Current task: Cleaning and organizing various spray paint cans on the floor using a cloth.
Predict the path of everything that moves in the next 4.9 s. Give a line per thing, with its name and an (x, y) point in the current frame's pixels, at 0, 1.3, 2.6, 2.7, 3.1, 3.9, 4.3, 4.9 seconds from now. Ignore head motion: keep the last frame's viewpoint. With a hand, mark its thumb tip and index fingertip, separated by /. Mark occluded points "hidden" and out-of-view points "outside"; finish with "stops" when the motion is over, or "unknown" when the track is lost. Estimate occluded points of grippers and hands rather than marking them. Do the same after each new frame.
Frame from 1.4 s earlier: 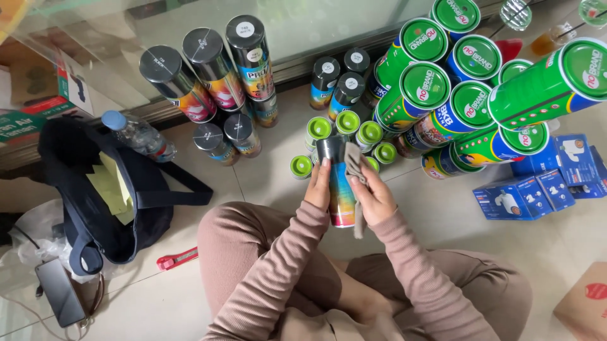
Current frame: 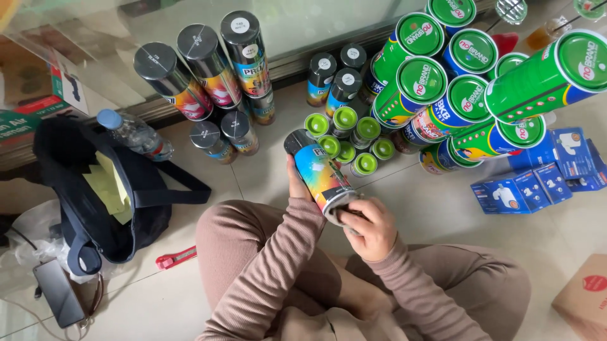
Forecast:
grey-beige cloth: (341, 210) (352, 244) (335, 131) (341, 126) (311, 160) (385, 125) (349, 147) (334, 187)
colorful PRO7 spray can with black cap: (320, 173) (321, 164) (339, 180) (340, 177) (332, 150) (339, 157) (335, 174) (299, 163)
left hand: (291, 155)/(332, 159) (304, 153)/(330, 155) (347, 177)/(331, 153) (357, 183)/(328, 148) (345, 177)/(318, 140) (349, 179)/(320, 135) (351, 191)/(321, 146) (303, 158)/(267, 141)
right hand: (344, 216)/(340, 214) (350, 218)/(345, 218) (329, 149)/(333, 130) (333, 141)/(338, 123) (305, 185)/(305, 175) (401, 98)/(393, 87) (333, 148)/(330, 149) (328, 187)/(332, 167)

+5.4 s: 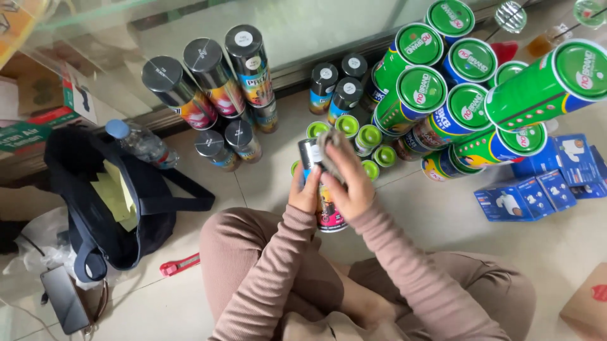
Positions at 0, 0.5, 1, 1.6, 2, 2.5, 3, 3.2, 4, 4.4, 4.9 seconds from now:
grey-beige cloth: (330, 152) (352, 222) (315, 133) (283, 137) (318, 97) (351, 92) (377, 157) (377, 146) (347, 152) (351, 149) (325, 237)
colorful PRO7 spray can with black cap: (322, 187) (321, 173) (289, 135) (270, 128) stops
colorful PRO7 spray can with black cap: (344, 99) (344, 99) (344, 99) (344, 99) (344, 99) (339, 95) (340, 160) (342, 171) (345, 184) (339, 194) (334, 179)
left hand: (327, 162)/(319, 152) (322, 158)/(300, 141) (295, 151)/(272, 115) (284, 156)/(269, 141) (290, 162)/(280, 155) (316, 155)/(311, 136) (350, 186)/(323, 142) (352, 201)/(329, 160) (362, 207)/(353, 183) (338, 192)/(346, 176) (310, 176)/(326, 169)
right hand: (326, 172)/(326, 145) (360, 220)/(352, 219) (291, 146)/(298, 103) (268, 140)/(273, 106) (306, 106)/(304, 87) (339, 100)/(352, 75) (356, 158)/(356, 124) (367, 156)/(375, 121) (338, 162)/(339, 154) (356, 156)/(356, 134) (338, 248)/(324, 235)

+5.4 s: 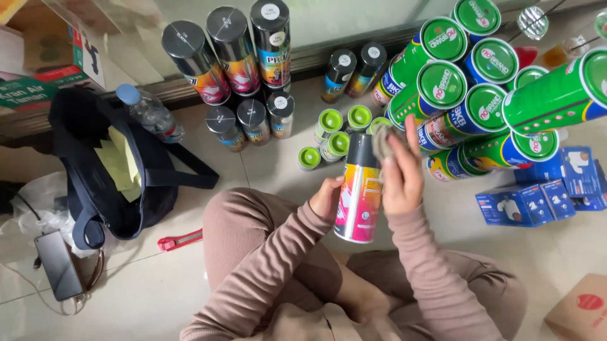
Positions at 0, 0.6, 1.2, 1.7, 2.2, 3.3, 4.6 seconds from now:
grey-beige cloth: (383, 144) (340, 190) (338, 176) (378, 146) (335, 230) (379, 149) (352, 205)
colorful PRO7 spray can with black cap: (360, 189) (347, 172) (344, 179) (361, 192) (346, 173) (361, 207) (344, 180)
left hand: (343, 172)/(364, 182) (335, 158)/(357, 162) (335, 166)/(353, 159) (344, 174)/(371, 186) (326, 160)/(357, 167) (352, 169)/(379, 198) (327, 157)/(353, 175)
right hand: (387, 161)/(385, 138) (344, 211)/(340, 186) (339, 203)/(335, 177) (385, 167)/(380, 143) (352, 244)/(335, 237) (390, 157)/(384, 140) (349, 219)/(343, 215)

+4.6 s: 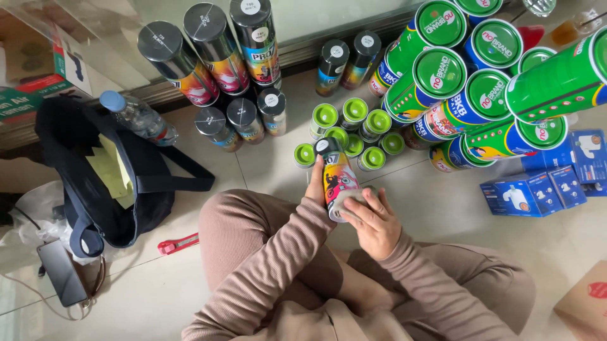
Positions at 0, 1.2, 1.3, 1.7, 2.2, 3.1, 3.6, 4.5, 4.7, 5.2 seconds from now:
grey-beige cloth: (348, 204) (350, 233) (348, 246) (398, 210) (366, 148) (275, 68) (265, 56) (297, 103) (299, 101) (342, 46)
colorful PRO7 spray can with black cap: (338, 178) (330, 161) (332, 163) (331, 164) (347, 184) (263, 82) (252, 64) (268, 72) (269, 71) (263, 70)
left hand: (321, 152)/(350, 170) (322, 145)/(330, 147) (327, 149)/(332, 148) (327, 156)/(331, 148) (343, 171)/(343, 149) (288, 98)/(250, 66) (279, 85)/(240, 56) (280, 112)/(251, 84) (280, 112)/(250, 84) (327, 130)/(294, 94)
right hand: (345, 218)/(339, 214) (362, 220)/(371, 216) (359, 220)/(367, 214) (408, 211)/(418, 207) (363, 162)/(365, 130) (268, 88)/(267, 72) (256, 70)/(258, 59) (281, 99)/(287, 76) (282, 99)/(289, 76) (326, 67)/(338, 40)

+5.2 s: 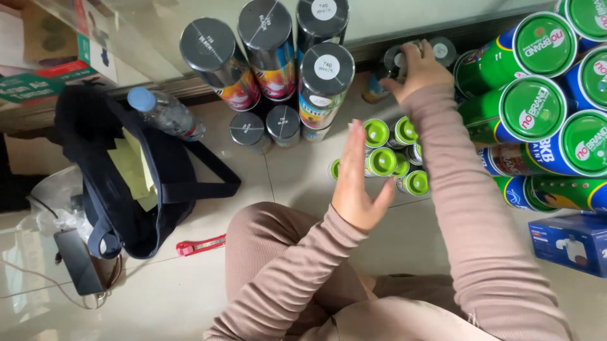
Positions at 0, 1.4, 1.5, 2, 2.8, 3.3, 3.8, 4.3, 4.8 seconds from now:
grey-beige cloth: (406, 59) (444, 216) (410, 228) (432, 208) (402, 253) (403, 259) (438, 185) (395, 216) (444, 232)
colorful PRO7 spray can with black cap: (385, 73) (402, 223) (386, 230) (390, 230) (382, 222) (384, 207) (401, 239) (382, 217) (404, 242)
left hand: (388, 174)/(357, 130) (416, 245)/(400, 196) (417, 238)/(395, 189) (410, 229)/(402, 191) (363, 189)/(383, 176) (387, 194)/(377, 174) (397, 201)/(417, 226) (379, 185)/(387, 179) (389, 193)/(424, 216)
right hand: (383, 81)/(402, 50) (426, 203)/(415, 196) (406, 237)/(399, 224) (434, 222)/(432, 190) (403, 229)/(388, 240) (383, 260)/(403, 233) (435, 190)/(429, 162) (377, 231)/(392, 201) (430, 241)/(438, 216)

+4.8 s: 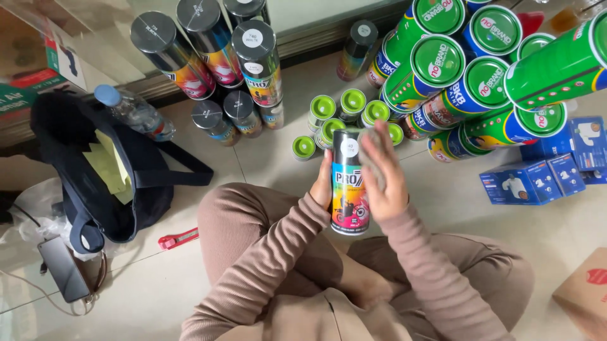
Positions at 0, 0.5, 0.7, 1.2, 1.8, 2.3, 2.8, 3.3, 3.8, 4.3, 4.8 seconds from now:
grey-beige cloth: (370, 156) (358, 221) (369, 209) (356, 219) (365, 231) (367, 224) (364, 225) (331, 188) (359, 120) (357, 196) (375, 209)
colorful PRO7 spray can with black cap: (349, 182) (332, 165) (330, 166) (322, 161) (343, 155) (343, 157) (337, 159) (340, 163) (350, 183) (337, 166) (339, 172)
left hand: (328, 140)/(364, 159) (305, 141)/(342, 154) (301, 144)/(336, 154) (294, 142)/(324, 148) (334, 150)/(332, 138) (329, 151)/(341, 144) (330, 148)/(344, 147) (328, 145)/(355, 151) (339, 158)/(368, 172) (330, 152)/(326, 141) (326, 149)/(345, 148)
right hand: (363, 169)/(360, 142) (347, 233)/(340, 213) (361, 216)/(361, 198) (356, 204)/(366, 198) (375, 206)/(373, 196) (373, 207)/(379, 200) (370, 208)/(378, 201) (327, 214)/(320, 190) (364, 124)/(356, 113) (346, 196)/(355, 169) (364, 202)/(361, 195)

